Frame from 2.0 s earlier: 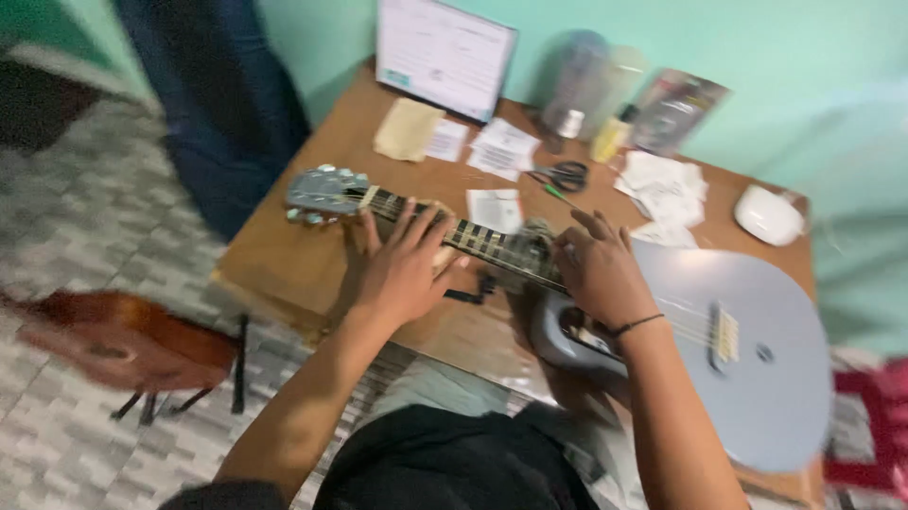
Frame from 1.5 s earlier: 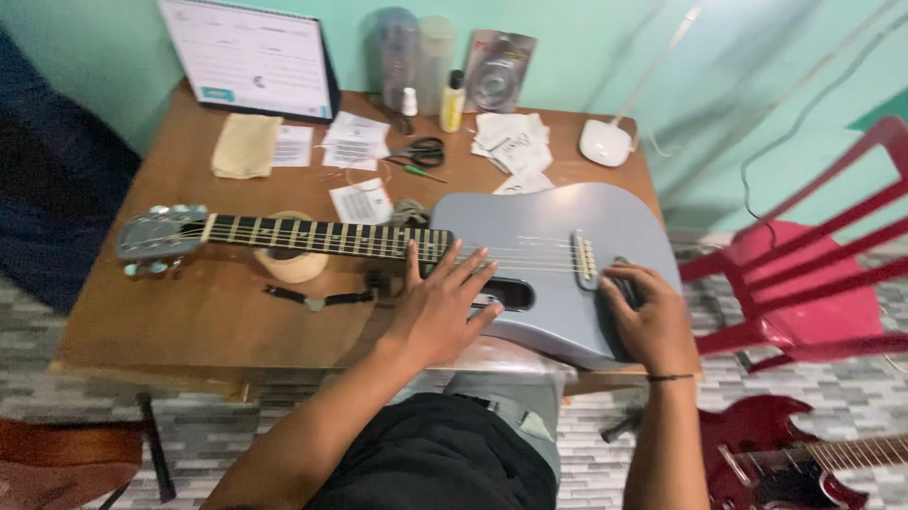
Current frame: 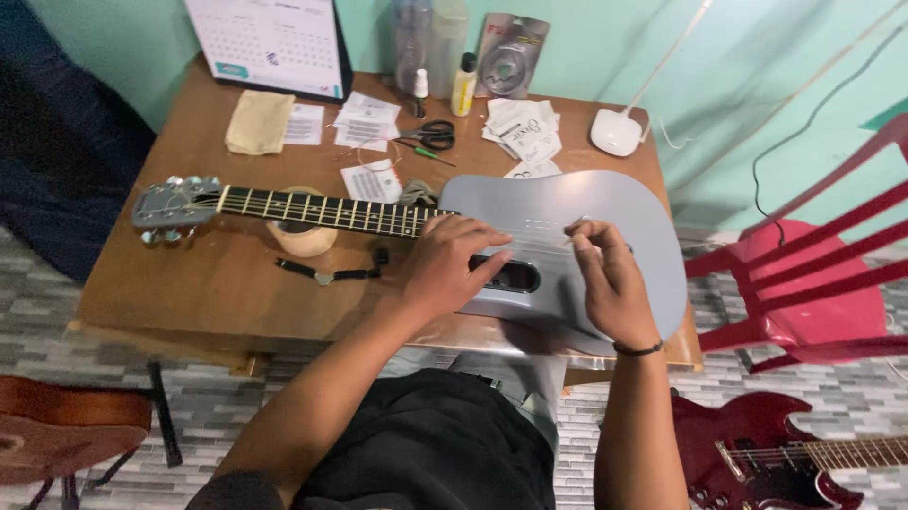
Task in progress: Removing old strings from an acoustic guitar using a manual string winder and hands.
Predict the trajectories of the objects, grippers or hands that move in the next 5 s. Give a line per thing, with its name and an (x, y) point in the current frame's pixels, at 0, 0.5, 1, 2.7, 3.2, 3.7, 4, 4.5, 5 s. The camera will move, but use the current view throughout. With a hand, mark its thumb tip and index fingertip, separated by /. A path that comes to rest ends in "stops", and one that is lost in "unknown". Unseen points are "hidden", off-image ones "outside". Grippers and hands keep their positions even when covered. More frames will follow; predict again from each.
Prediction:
black string winder with pin puller: (332, 275) (332, 275) (332, 275) (333, 269) (384, 293) (526, 281) (557, 277) (546, 301) (561, 306)
cream bridge pin: (575, 234) (458, 195) (453, 97) (456, 147) stops
left hand: (508, 256)/(510, 242) (445, 207)/(449, 209) (442, 103)/(439, 107) (360, 288)/(357, 265) (391, 301)/(390, 291) (514, 248)/(529, 245) (534, 246)/(548, 244) (529, 284)/(510, 230) (558, 305)/(553, 314)
right hand: (584, 239)/(577, 239) (455, 181)/(455, 183) (462, 88)/(459, 92) unknown

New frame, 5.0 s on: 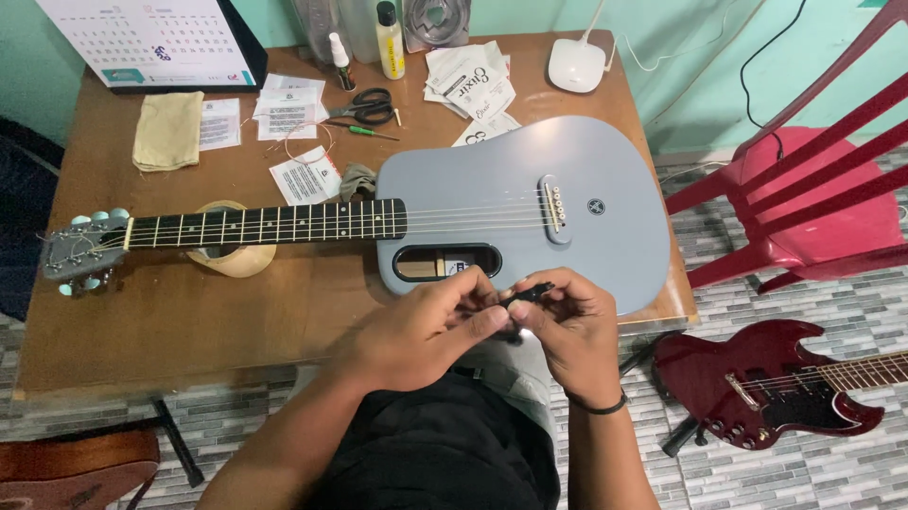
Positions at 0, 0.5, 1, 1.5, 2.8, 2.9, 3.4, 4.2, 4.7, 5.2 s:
black string winder with pin puller: (511, 302) (510, 294) (504, 261) (510, 238) (555, 218) (555, 218) (554, 218) (553, 219) (546, 213) (530, 197)
left hand: (501, 308)/(503, 312) (507, 302)/(509, 298) (501, 275)/(499, 254) (512, 245)/(512, 241) (522, 210)/(523, 232) (519, 215)/(523, 236) (525, 202)/(530, 222) (529, 218)/(540, 220) (533, 216)/(532, 214) (517, 204)/(519, 197)
right hand: (511, 302)/(524, 286) (525, 291)/(533, 268) (526, 263)/(536, 241) (591, 239)/(599, 216) (601, 224)/(596, 217) (601, 224)/(595, 217) (603, 224)/(598, 217) (607, 221)/(600, 214) (576, 222)/(570, 207) (572, 204)/(568, 196)

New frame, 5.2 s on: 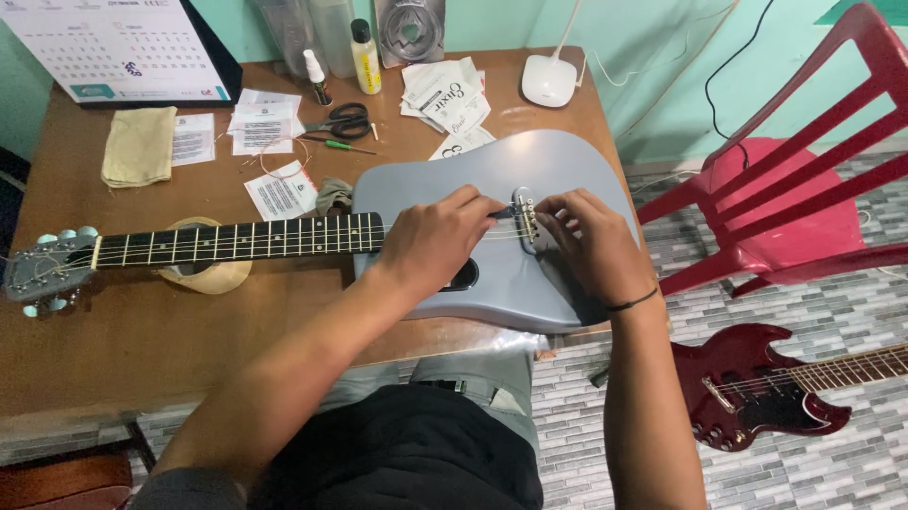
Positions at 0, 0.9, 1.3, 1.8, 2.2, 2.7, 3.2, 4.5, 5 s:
black string winder with pin puller: (501, 213) (328, 140) (347, 138) (481, 199) (519, 219) (529, 219) (529, 218) (517, 208) (453, 168)
cream bridge pin: hidden hidden hidden hidden (533, 223) (533, 223) (533, 223) (535, 219) (530, 182)
left hand: (489, 220)/(491, 213) (322, 141)/(325, 143) (340, 138)/(338, 143) (455, 203)/(448, 214) (485, 207)/(483, 235) (494, 195)/(495, 225) (493, 210)/(493, 237) (501, 209)/(500, 210) (434, 175)/(439, 171)
right hand: (543, 219)/(539, 212) (374, 120)/(378, 116) (395, 108)/(398, 103) (557, 176)/(556, 165) (553, 214)/(547, 210) (564, 216)/(555, 216) (567, 214)/(557, 215) (549, 227)/(545, 211) (531, 183)/(531, 177)

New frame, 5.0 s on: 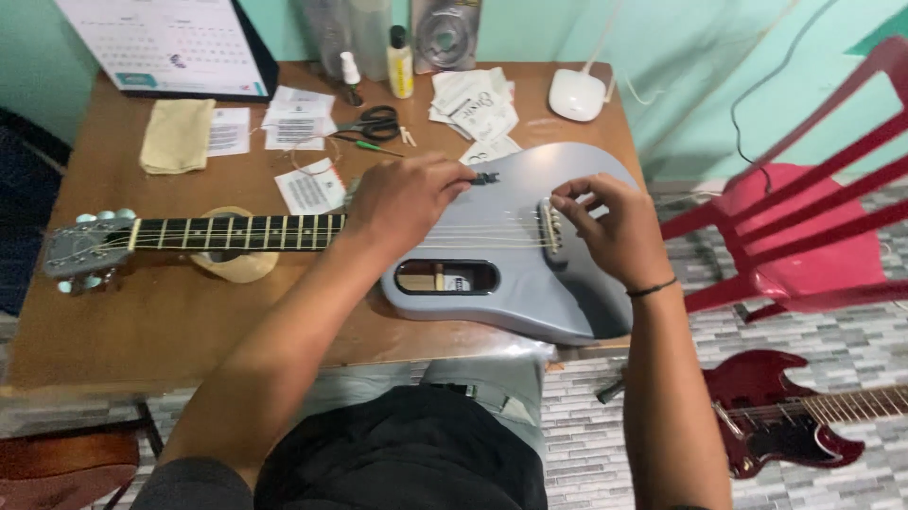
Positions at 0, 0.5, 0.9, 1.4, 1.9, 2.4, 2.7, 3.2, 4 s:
black string winder with pin puller: (480, 178) (367, 141) (367, 135) (491, 187) (548, 224) stops
cream bridge pin: (553, 197) (423, 141) (418, 136) (405, 146) stops
left hand: (461, 184)/(465, 180) (351, 140)/(360, 143) (355, 138)/(353, 153) (474, 190)/(470, 194) (521, 210)/(509, 229) (526, 200)/(522, 216) (530, 217)/(530, 222) (526, 202)/(520, 211) (531, 217)/(522, 230)
right hand: (556, 199)/(557, 192) (413, 130)/(414, 129) (412, 129)/(412, 124) (573, 183)/(571, 177) (572, 228)/(566, 222) (579, 228)/(572, 224) stops

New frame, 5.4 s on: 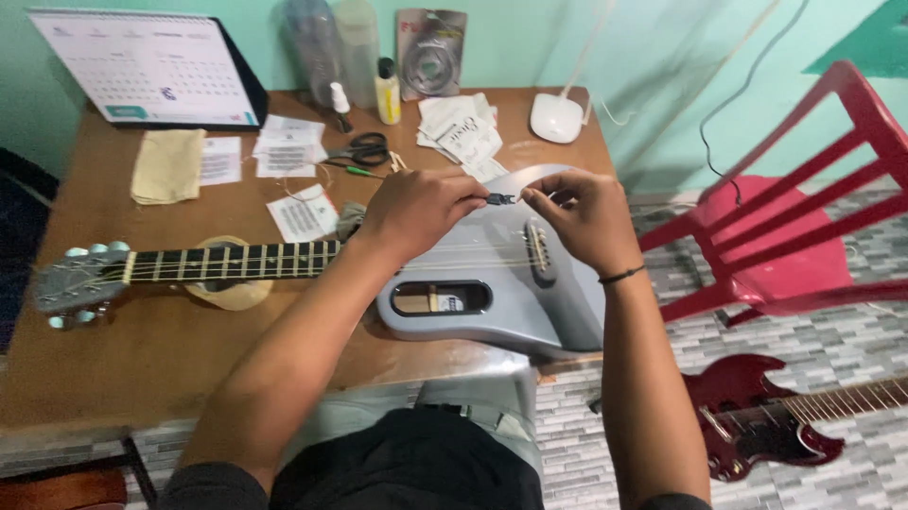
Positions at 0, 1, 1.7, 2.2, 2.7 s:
black string winder with pin puller: (495, 200) (348, 154) (503, 245) (532, 233) (535, 232)
cream bridge pin: (519, 197) (395, 150) (390, 166) stops
left hand: (477, 202)/(477, 199) (338, 159)/(333, 168) (477, 242)/(476, 250) (512, 219)/(508, 228) (522, 226)/(518, 227)
right hand: (526, 193)/(529, 187) (387, 144)/(392, 142) (567, 232)/(562, 220) (577, 236)/(567, 231) (581, 237)/(570, 230)

